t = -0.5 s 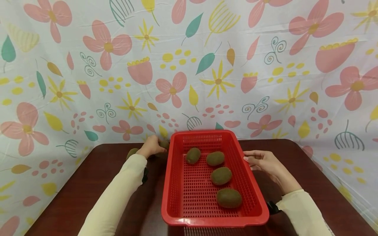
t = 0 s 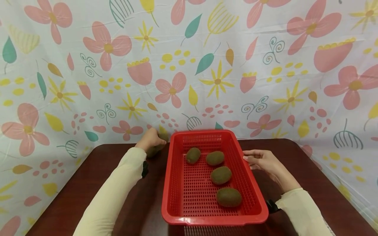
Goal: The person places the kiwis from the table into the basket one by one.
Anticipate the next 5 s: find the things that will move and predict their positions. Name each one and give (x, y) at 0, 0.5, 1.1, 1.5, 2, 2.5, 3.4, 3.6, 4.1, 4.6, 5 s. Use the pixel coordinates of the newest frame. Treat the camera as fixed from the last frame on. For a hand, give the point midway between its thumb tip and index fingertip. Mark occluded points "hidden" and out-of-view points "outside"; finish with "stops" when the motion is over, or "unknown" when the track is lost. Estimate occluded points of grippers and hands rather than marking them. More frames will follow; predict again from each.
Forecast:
brown kiwi: (161, 139) (171, 133) (197, 139) (198, 156) (198, 168) (198, 172) (201, 173) stops
left hand: (168, 142) (180, 132) (206, 138) (210, 151) (211, 164) (210, 166) (189, 139) (176, 136) (144, 138) (137, 145) (142, 153)

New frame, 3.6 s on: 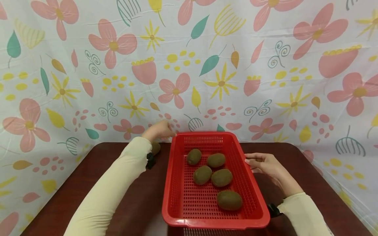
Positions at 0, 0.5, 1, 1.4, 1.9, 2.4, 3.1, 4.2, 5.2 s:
brown kiwi: (134, 156) (134, 156) (134, 156) (136, 155) (137, 155) (136, 154) (148, 144) (180, 138) (208, 182)
left hand: (178, 136) (145, 137) (138, 144) (142, 153) (144, 154) (143, 152) (152, 143) (189, 139) (219, 180)

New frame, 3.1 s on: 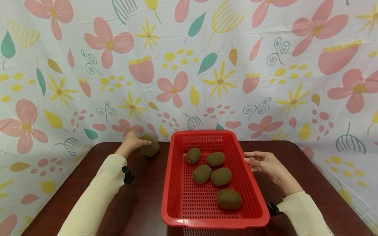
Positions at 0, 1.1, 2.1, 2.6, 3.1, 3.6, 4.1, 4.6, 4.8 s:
brown kiwi: (146, 144) (179, 138) (207, 181) (203, 195) (202, 203) stops
left hand: (151, 143) (187, 139) (218, 180) (217, 191) (216, 199) (216, 195) (209, 170) (179, 131) (166, 129)

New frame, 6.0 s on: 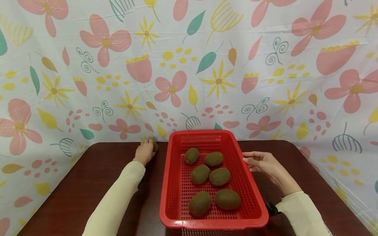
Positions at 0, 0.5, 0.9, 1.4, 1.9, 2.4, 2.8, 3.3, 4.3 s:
brown kiwi: (151, 147) (153, 147) (152, 143) (153, 132) (173, 125) (192, 125) (197, 133) (202, 140) (204, 149)
left hand: (159, 147) (161, 149) (160, 144) (161, 133) (181, 126) (200, 127) (206, 133) (211, 139) (213, 149)

